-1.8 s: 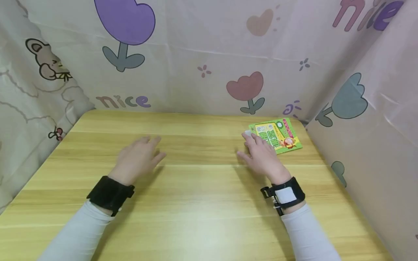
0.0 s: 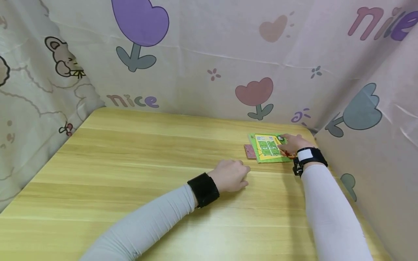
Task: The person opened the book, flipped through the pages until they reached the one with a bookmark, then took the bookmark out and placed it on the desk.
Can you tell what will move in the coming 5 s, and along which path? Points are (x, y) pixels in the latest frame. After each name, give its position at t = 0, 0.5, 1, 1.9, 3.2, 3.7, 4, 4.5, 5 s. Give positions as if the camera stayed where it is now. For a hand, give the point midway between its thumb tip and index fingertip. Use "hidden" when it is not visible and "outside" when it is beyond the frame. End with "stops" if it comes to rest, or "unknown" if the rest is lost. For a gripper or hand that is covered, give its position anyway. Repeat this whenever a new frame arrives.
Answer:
green paperback book: (272, 148) (261, 148) (250, 150) (220, 153) (205, 164) (203, 166) (204, 169) (206, 170) (207, 170)
left hand: (243, 182) (238, 179) (230, 178) (207, 167) (187, 167) (188, 174) (189, 178) (192, 180) (198, 184)
right hand: (277, 141) (266, 142) (254, 143) (235, 151) (220, 181) (218, 187) (218, 187) (221, 178) (222, 165)

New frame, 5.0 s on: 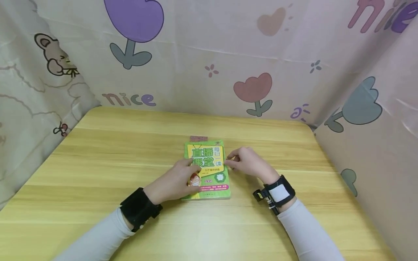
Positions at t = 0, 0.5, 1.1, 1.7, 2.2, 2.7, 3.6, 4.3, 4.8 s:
green paperback book: (206, 169) (211, 170) (212, 170) (213, 170) (213, 169) (212, 169) (210, 171) (203, 170) (197, 169)
left hand: (197, 183) (202, 191) (204, 192) (207, 182) (211, 173) (208, 163) (201, 152) (178, 141) (168, 148)
right hand: (222, 163) (225, 166) (227, 164) (227, 157) (222, 150) (214, 152) (199, 161) (207, 161) (214, 160)

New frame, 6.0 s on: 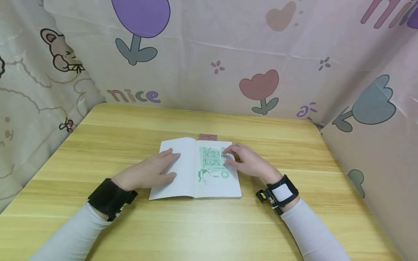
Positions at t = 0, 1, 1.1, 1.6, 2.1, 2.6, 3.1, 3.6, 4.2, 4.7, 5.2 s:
right hand: (220, 159) (219, 147) (219, 147) (219, 146) (221, 142) (221, 142) (222, 131) (215, 122) (197, 138) (187, 152) (187, 158)

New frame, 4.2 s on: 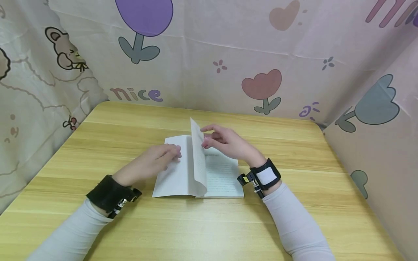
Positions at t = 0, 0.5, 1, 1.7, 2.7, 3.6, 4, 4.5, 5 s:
left hand: (174, 154) (171, 154) (162, 157) (162, 146) (174, 167) unknown
right hand: (199, 137) (188, 151) (189, 156) (184, 165) (202, 153) (219, 148) (220, 147) (222, 143) (224, 140)

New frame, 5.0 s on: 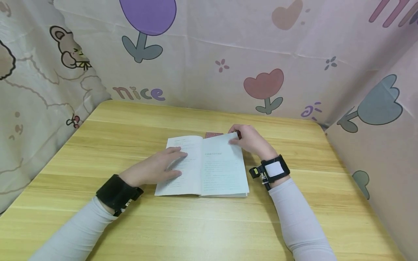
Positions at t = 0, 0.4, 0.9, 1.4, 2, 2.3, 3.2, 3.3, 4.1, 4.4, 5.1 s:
left hand: (178, 165) (179, 165) (179, 166) (175, 152) (176, 155) (171, 157) (170, 160) (174, 161) (178, 169) unknown
right hand: (226, 139) (226, 136) (215, 133) (200, 147) (193, 155) (194, 156) (190, 163) (190, 163) (218, 147) (222, 144) (223, 145)

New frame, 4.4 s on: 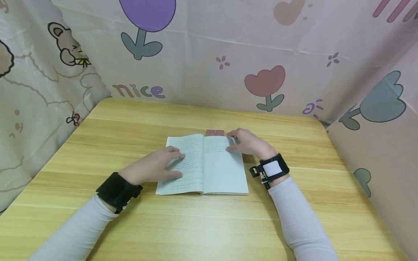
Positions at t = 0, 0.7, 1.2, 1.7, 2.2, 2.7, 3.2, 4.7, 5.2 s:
right hand: (223, 143) (224, 143) (227, 138) (228, 138) (226, 136) (226, 135) (224, 132) (222, 120) (217, 124)

